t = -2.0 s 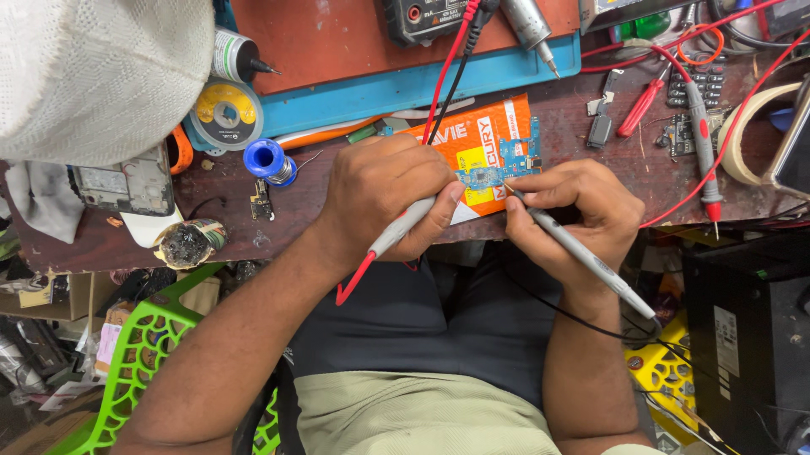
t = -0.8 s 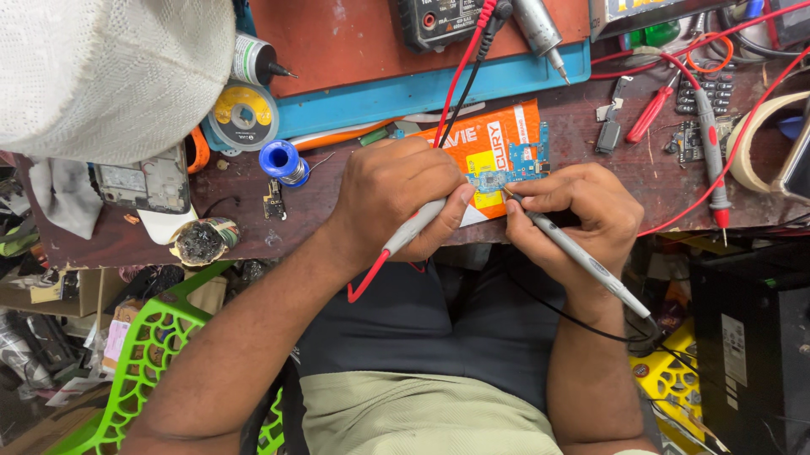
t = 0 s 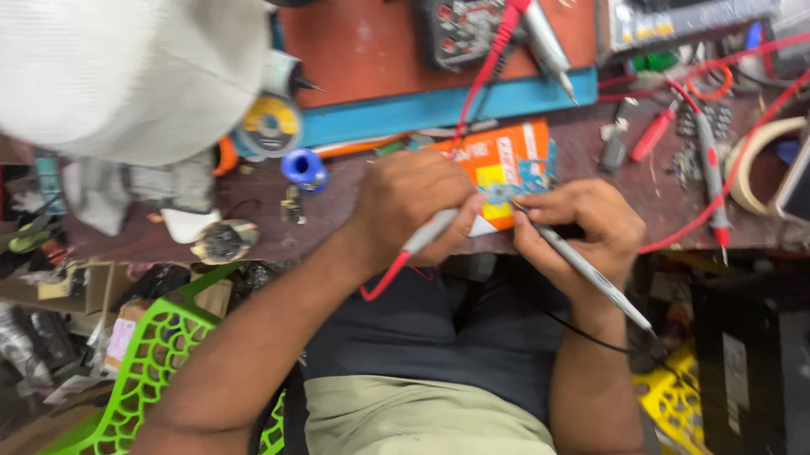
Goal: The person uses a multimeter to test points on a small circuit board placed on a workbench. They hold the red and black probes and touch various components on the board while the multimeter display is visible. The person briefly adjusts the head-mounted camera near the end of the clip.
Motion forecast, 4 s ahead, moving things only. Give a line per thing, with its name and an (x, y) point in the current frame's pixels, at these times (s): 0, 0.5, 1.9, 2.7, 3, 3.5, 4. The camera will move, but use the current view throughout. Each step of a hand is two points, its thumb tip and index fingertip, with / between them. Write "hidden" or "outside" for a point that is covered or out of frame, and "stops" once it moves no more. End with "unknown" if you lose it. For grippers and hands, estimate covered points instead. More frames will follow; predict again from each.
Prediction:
grey multimeter probe with red lead: (434, 226) (438, 214) (436, 197) stops
grey multimeter probe with black lead: (589, 269) (583, 260) (575, 252) (580, 258) stops
left hand: (475, 204)/(464, 201) (475, 196)/(463, 198) (474, 186)/(461, 190) stops

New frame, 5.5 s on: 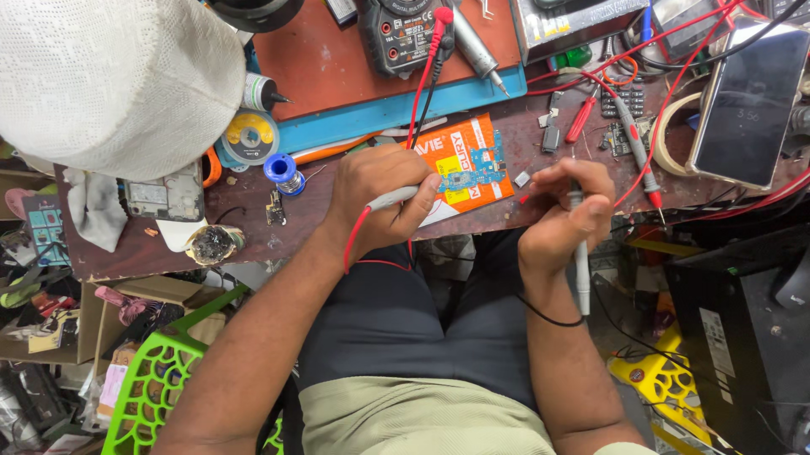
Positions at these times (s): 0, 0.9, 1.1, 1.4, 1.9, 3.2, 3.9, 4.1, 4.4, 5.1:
grey multimeter probe with black lead: (581, 246) (560, 234) (577, 232) (571, 232) (573, 224) (542, 211) (535, 212) stops
right hand: (592, 189)/(565, 171) (526, 171)/(526, 164) (560, 174)/(529, 164) (530, 172)/(519, 165) (595, 189)/(535, 173) (491, 171)/(497, 161) (486, 174)/(494, 164) stops

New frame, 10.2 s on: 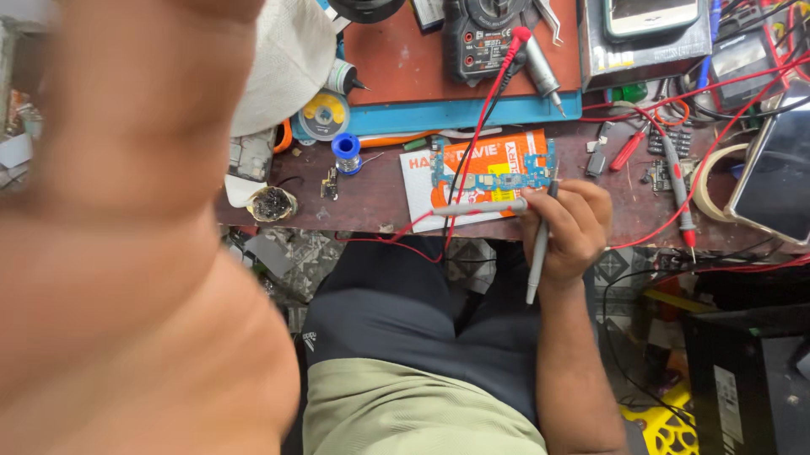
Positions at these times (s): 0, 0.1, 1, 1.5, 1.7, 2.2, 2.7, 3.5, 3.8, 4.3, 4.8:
grey multimeter probe with red lead: (483, 207) (490, 224) (335, 177) (384, 160) (386, 164) (381, 166) (383, 172) (384, 173) (385, 173) (309, 257) (293, 305)
grey multimeter probe with black lead: (542, 243) (547, 249) (601, 262) (522, 245) (533, 251) (519, 258) (520, 261) (518, 261) (540, 259) (661, 302) (606, 398)
right hand: (521, 197)/(531, 191) (528, 203)/(536, 198) (588, 212)/(584, 184) (493, 205)/(503, 198) (497, 212)/(503, 202) (485, 218)/(497, 216) (483, 220)/(493, 217) (481, 219)/(492, 216) (496, 217)/(506, 213) (631, 244)/(644, 245) (609, 393)/(604, 387)

